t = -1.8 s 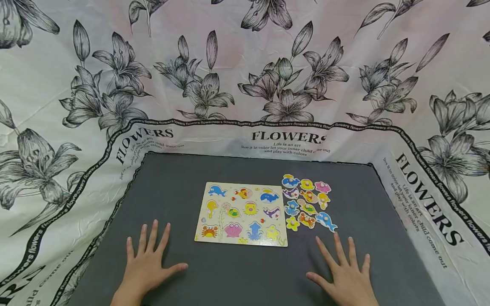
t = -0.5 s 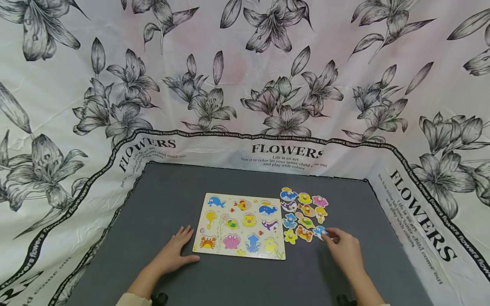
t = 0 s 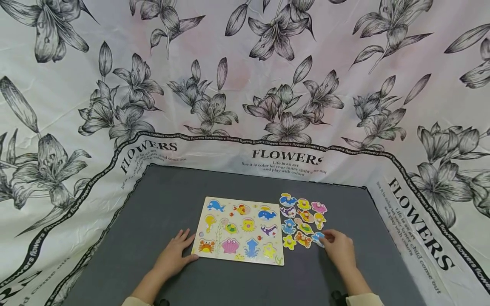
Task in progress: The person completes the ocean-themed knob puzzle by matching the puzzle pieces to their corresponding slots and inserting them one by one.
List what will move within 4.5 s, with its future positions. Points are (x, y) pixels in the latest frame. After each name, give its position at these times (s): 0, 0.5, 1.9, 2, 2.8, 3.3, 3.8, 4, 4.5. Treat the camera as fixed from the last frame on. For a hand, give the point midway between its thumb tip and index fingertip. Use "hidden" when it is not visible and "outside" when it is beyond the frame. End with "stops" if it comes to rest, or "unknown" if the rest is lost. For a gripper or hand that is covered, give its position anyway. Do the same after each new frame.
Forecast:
light blue shark puzzle piece: (318, 238) (317, 239) (279, 214) (271, 212) (237, 202) (221, 199) (211, 203) (211, 205) (211, 207)
right hand: (325, 235) (324, 237) (283, 213) (277, 210) (242, 201) (226, 199) (217, 200) stops

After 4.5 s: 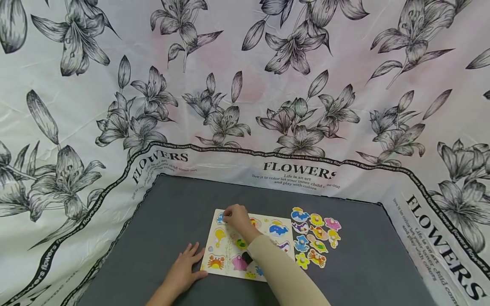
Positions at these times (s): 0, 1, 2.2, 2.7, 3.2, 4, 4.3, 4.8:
orange and yellow fish puzzle piece: (319, 233) (319, 233) (319, 233) (319, 233) (319, 233) (310, 221) (283, 215) (263, 217)
right hand: (227, 216) (230, 213) (293, 207) (313, 213) (323, 225) (312, 219) (289, 213) (268, 216)

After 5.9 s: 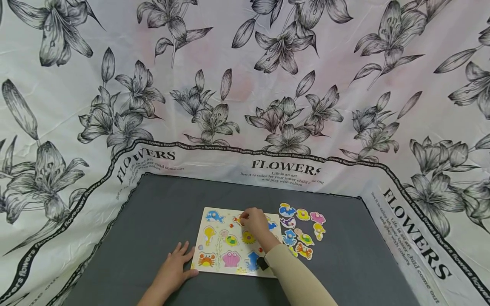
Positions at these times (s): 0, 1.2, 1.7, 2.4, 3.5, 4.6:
dark blue whale puzzle piece: (287, 210) (287, 210) (287, 210) (285, 210) (274, 212) (264, 224)
right hand: (244, 218) (265, 207) (297, 208) (290, 207) (279, 209) (268, 222)

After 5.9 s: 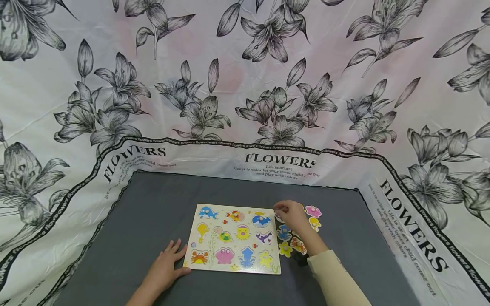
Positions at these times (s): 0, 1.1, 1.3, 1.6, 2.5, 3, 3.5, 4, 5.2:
yellow seahorse puzzle piece: (315, 224) (313, 225) (313, 225) (313, 224) (289, 213) (269, 213) (252, 215) (233, 219) (201, 232)
right hand: (279, 208) (317, 222) (316, 223) (317, 222) (291, 211) (270, 213) (253, 214) (235, 217) (206, 229)

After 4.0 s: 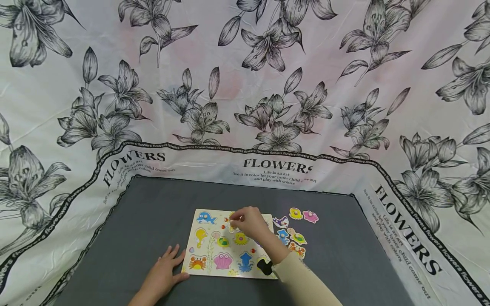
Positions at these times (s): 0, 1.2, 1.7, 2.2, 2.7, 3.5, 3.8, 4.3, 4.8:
yellow seahorse puzzle piece: (232, 223) (200, 236) stops
right hand: (233, 220) (205, 233) (202, 237) (202, 234) (218, 223) (270, 218) (290, 224) (299, 233) (298, 230)

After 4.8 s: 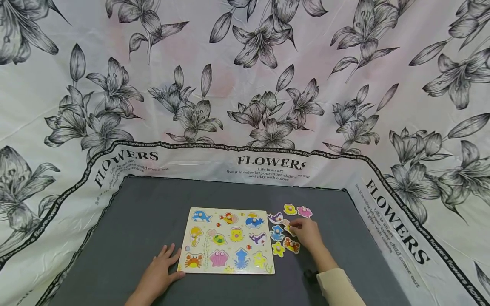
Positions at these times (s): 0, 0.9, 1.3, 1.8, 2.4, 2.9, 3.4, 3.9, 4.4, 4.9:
green turtle puzzle piece: (289, 229) (250, 226) (226, 229) (215, 236) stops
right hand: (292, 225) (251, 224) (230, 228) (219, 233) (218, 237) (225, 227) (242, 216) (269, 201) (289, 197) (294, 205)

